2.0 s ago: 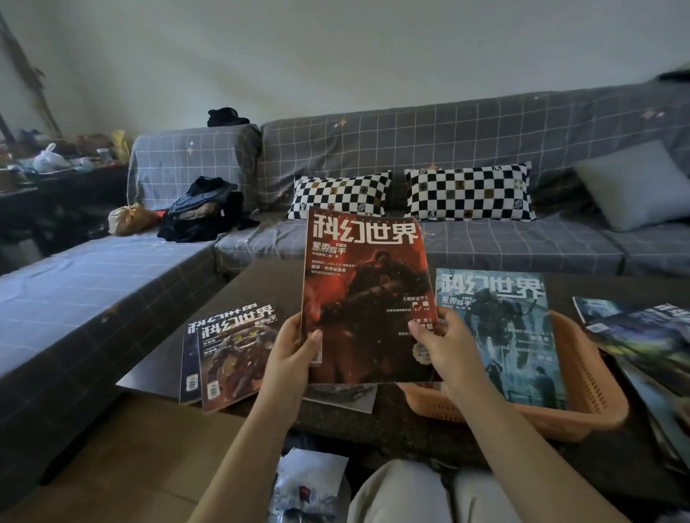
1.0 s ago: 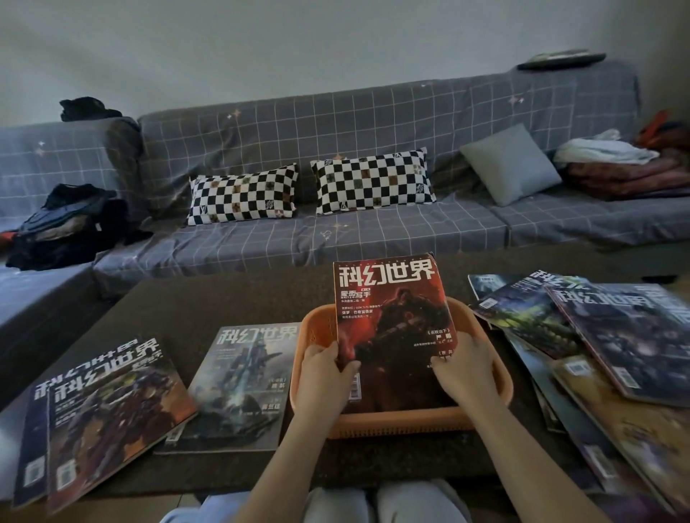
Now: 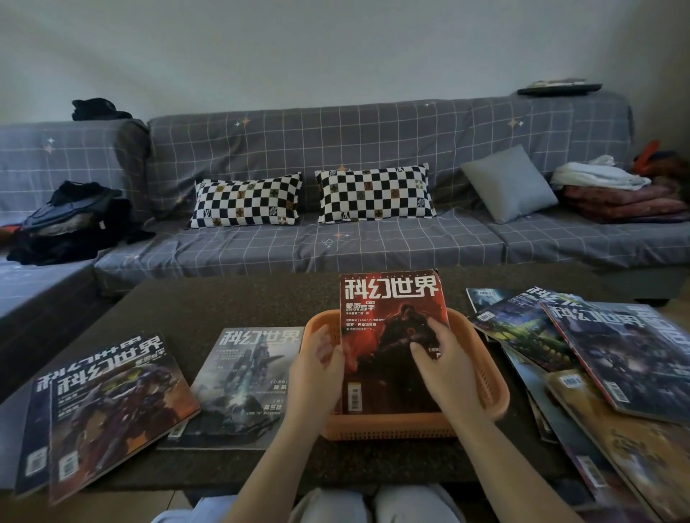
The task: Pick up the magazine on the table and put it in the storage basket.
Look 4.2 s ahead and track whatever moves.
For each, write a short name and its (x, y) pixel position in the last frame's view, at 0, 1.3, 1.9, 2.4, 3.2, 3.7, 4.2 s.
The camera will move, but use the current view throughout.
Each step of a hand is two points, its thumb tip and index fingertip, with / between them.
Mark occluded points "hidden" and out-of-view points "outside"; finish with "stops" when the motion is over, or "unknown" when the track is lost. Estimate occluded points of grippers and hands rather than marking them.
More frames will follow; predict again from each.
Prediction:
brown magazine with armored robot cover: (116, 415) (122, 404) (161, 417) (197, 366) (395, 330) (398, 343) (399, 343)
left hand: (339, 343)/(323, 322) (93, 437)/(82, 435) (110, 461)/(100, 446) (134, 415)/(127, 392) (356, 345)/(355, 331) (355, 355)/(349, 331) (352, 357)/(356, 352)
right hand: (411, 342)/(428, 315) (178, 403)/(192, 385) (208, 425)/(232, 415) (251, 376)/(257, 367) (436, 341)/(435, 327) (437, 364)/(447, 348) (442, 362)/(443, 372)

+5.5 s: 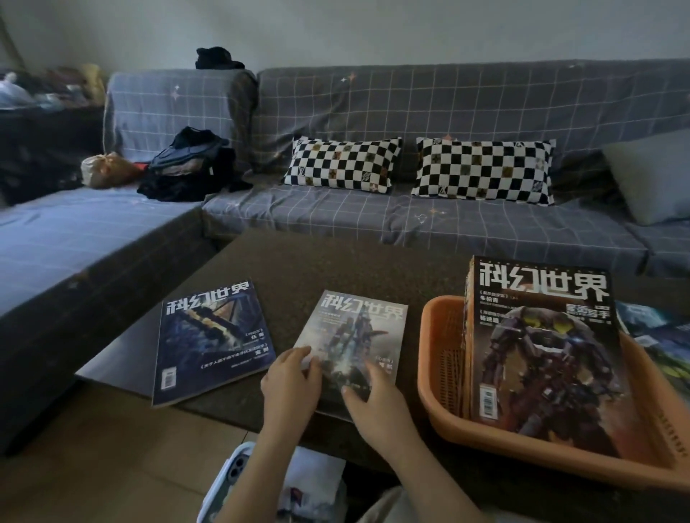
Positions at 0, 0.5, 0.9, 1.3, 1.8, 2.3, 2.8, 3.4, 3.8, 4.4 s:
grey magazine with spaceship cover: (347, 347) (340, 369) (309, 355) (358, 317) (495, 327) (521, 340) (515, 347) (513, 343) (517, 340) (539, 339)
left hand: (314, 356)/(308, 342) (304, 364)/(297, 367) (258, 376)/(253, 368) (297, 355)/(294, 346) (465, 340)/(459, 330) (494, 340)/(486, 315) (481, 345)/(473, 329) (496, 352)/(497, 361) (484, 341)/(455, 308) (264, 343)/(261, 332)
right hand: (341, 382)/(359, 349) (365, 390)/(385, 359) (356, 386)/(370, 363) (416, 358)/(432, 337) (582, 356)/(597, 334) (608, 366)/(623, 337) (604, 374)/(598, 381) (597, 375)/(594, 377) (579, 352)/(602, 322) (304, 344)/(306, 327)

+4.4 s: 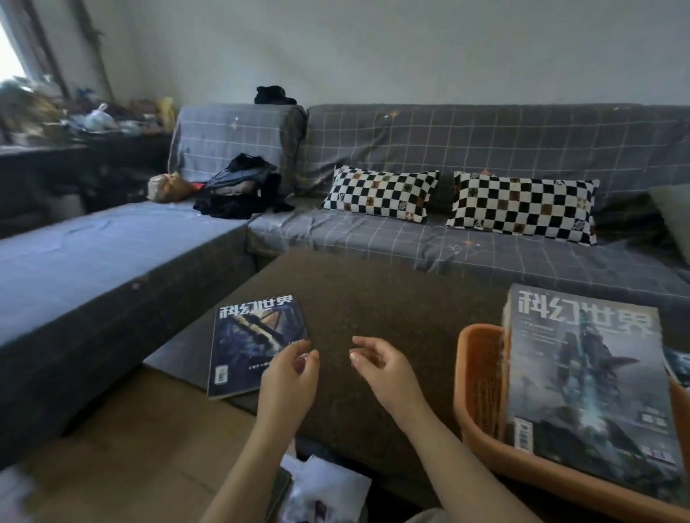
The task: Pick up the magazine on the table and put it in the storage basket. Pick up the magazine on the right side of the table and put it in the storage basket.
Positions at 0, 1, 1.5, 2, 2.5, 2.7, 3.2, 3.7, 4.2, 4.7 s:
dark blue magazine with golden streak cover: (257, 343) (292, 366) (340, 348) (493, 334) (599, 377) (592, 381) (576, 382) (586, 384) (569, 379) (569, 379)
left hand: (313, 349)/(309, 340) (270, 384)/(255, 378) (301, 387)/(292, 362) (453, 363)/(439, 334) (562, 389)/(553, 365) (547, 392)/(525, 352) (529, 387)/(526, 377) (561, 399)/(518, 354) outside outside
right hand: (349, 353)/(351, 338) (330, 375)/(344, 364) (379, 374)/(390, 364) (541, 374)/(551, 362) (652, 415)/(675, 388) (644, 427)/(682, 387) (637, 432)/(652, 422) (645, 427)/(645, 420) outside outside

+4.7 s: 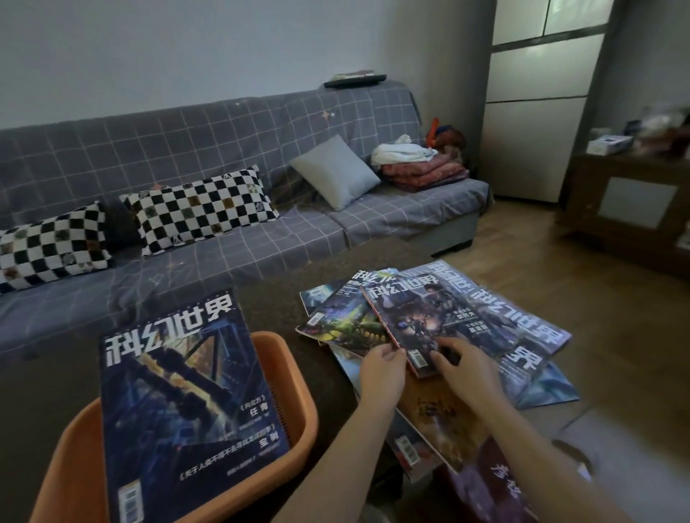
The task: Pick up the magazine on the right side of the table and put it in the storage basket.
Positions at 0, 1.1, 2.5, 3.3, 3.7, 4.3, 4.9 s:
dark purple magazine with woman warrior cover: (431, 318) (308, 315) (191, 401) (185, 405) stops
orange and lilac magazine with planet cover: (458, 404) (458, 404) (458, 404) (458, 404) (458, 404) (459, 394) (385, 387)
left hand: (402, 347)/(393, 345) (250, 382)/(243, 373) (116, 465)/(106, 448) (272, 390)/(258, 362) (378, 363)/(368, 341) (408, 394)/(390, 389) (328, 385)/(321, 383)
right hand: (430, 349)/(437, 338) (358, 342)/(370, 324) (250, 398)/(251, 399) (332, 381)/(340, 352) (423, 391)/(429, 368) (474, 415)/(515, 394) (424, 395)/(461, 361)

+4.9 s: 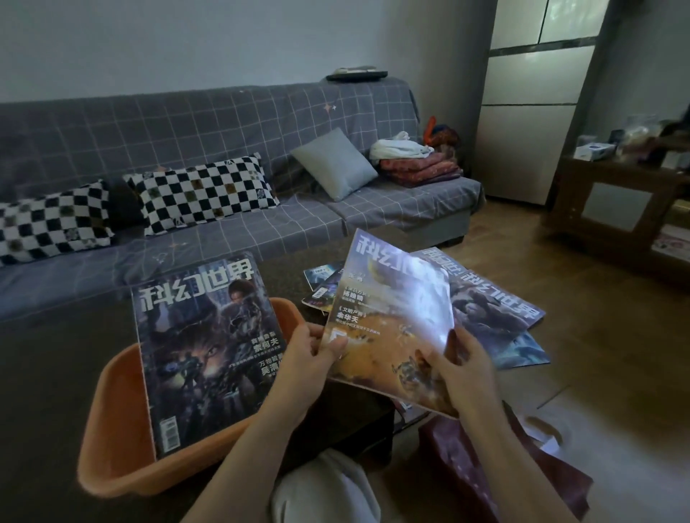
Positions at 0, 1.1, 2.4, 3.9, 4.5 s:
orange and lilac magazine with planet cover: (392, 321) (220, 346) (210, 313) (210, 329) (211, 323)
left hand: (339, 333)/(333, 332) (165, 386)/(150, 409) (167, 341)/(148, 314) (165, 337)/(142, 316) (167, 333)/(143, 311)
right hand: (419, 347)/(451, 323) (257, 345)/(273, 298) (236, 305)/(242, 275) (221, 323)/(232, 298) (222, 317)/(246, 283)

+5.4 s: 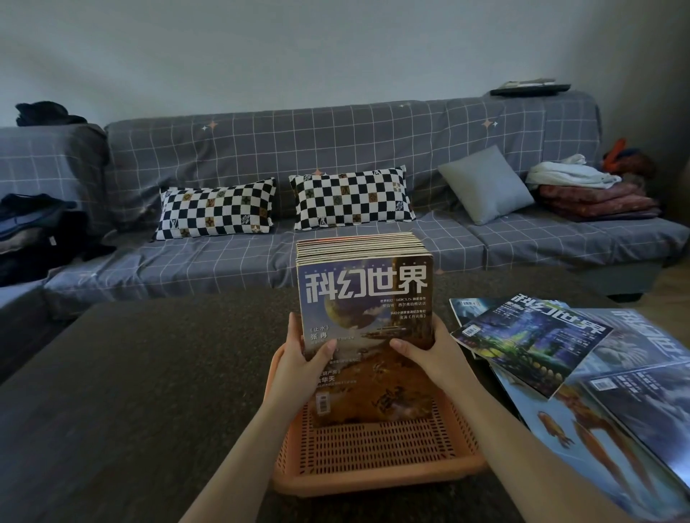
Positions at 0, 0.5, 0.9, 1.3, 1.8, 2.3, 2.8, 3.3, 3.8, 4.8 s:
orange and lilac magazine with planet cover: (368, 339) (369, 338) (374, 358) (376, 367) (365, 354) (365, 354) (365, 354) (365, 354) (365, 354) hidden
purple and green magazine with glowing forest cover: (533, 342) (533, 342) (533, 342) (533, 342) (533, 342) (546, 340) (525, 343) (527, 308) (382, 349) (374, 367)
left hand: (334, 338)/(291, 307) (342, 355)/(327, 344) (382, 385)/(373, 382) (365, 385)/(363, 371) (478, 371)/(485, 367) (512, 334)/(499, 323) (490, 334)/(453, 327) (478, 305)/(463, 313) (333, 373)/(325, 364) (328, 384)/(315, 352)
right hand: (387, 338)/(413, 305) (407, 362)/(445, 321) (406, 394)/(432, 336) (408, 391)/(432, 344) (494, 389)/(503, 363) (556, 370)/(568, 365) (555, 369)/(560, 374) (565, 366)/(563, 371) (435, 371)/(449, 363) (424, 388)/(427, 379)

